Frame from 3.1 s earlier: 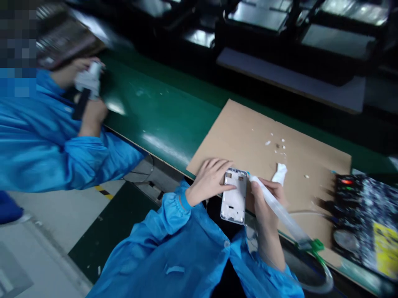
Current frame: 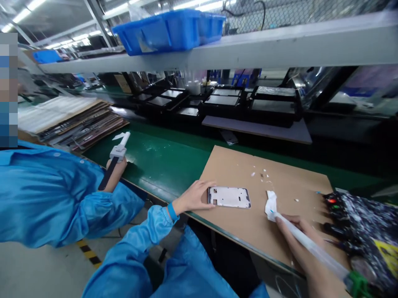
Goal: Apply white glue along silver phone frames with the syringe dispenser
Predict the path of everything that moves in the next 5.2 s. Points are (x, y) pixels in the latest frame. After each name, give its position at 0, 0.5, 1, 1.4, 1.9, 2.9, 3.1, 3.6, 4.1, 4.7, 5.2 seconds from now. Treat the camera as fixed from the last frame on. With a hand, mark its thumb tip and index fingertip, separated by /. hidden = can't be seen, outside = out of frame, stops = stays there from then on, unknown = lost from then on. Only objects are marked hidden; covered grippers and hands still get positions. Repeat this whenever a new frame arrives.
white glue syringe dispenser: (312, 247) (314, 248) (261, 225) (257, 226) (253, 224) stops
silver phone frame: (229, 197) (233, 201) (234, 220) stops
left hand: (213, 207)/(216, 184) (230, 197)/(218, 178) (235, 218)/(225, 188) (234, 216)/(225, 187) (232, 216)/(224, 187) (232, 217)/(225, 187) stops
right hand: (277, 216)/(280, 220) (277, 216)/(283, 219) (235, 205)/(239, 204) (231, 209)/(235, 205) (230, 209)/(233, 204) (230, 208)/(234, 204) stops

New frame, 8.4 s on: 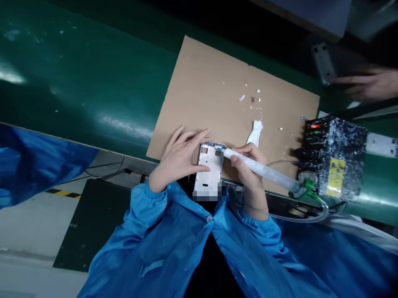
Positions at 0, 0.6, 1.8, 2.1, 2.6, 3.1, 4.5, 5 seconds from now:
white glue syringe dispenser: (264, 171) (262, 171) (260, 170) (259, 169) (258, 170) (258, 169) (257, 169) (251, 155)
right hand: (230, 155)/(232, 155) (227, 154)/(230, 155) (225, 155)/(229, 155) (224, 155)/(228, 155) (223, 155)/(227, 154) (222, 155)/(227, 154) (222, 153)/(227, 152) (230, 147)/(236, 145)

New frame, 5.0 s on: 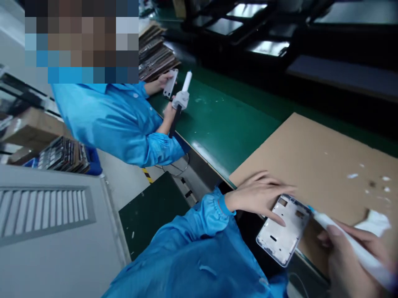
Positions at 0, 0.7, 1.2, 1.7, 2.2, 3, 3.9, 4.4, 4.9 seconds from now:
white glue syringe dispenser: (359, 251) (397, 287) (397, 292) (375, 271) (378, 271) hidden outside outside outside
silver phone frame: (284, 229) (277, 209) (282, 188) (279, 167) (284, 166) stops
silver phone frame: (170, 83) (170, 83) (170, 83) (170, 83) (170, 83) (170, 83) (259, 86) (321, 245) (364, 266)
left hand: (285, 223)/(296, 187) (271, 197)/(264, 169) (273, 196)/(281, 165) (273, 171)/(275, 142) (282, 171)/(276, 141) (248, 118)/(244, 111) (249, 99)/(240, 87) (263, 209)/(290, 197) (303, 214)/(321, 200)
right hand: (323, 220)/(330, 224) (352, 228)/(347, 227) (383, 241)/(358, 231) (377, 236)/(352, 228) (379, 237)/(359, 231) unknown

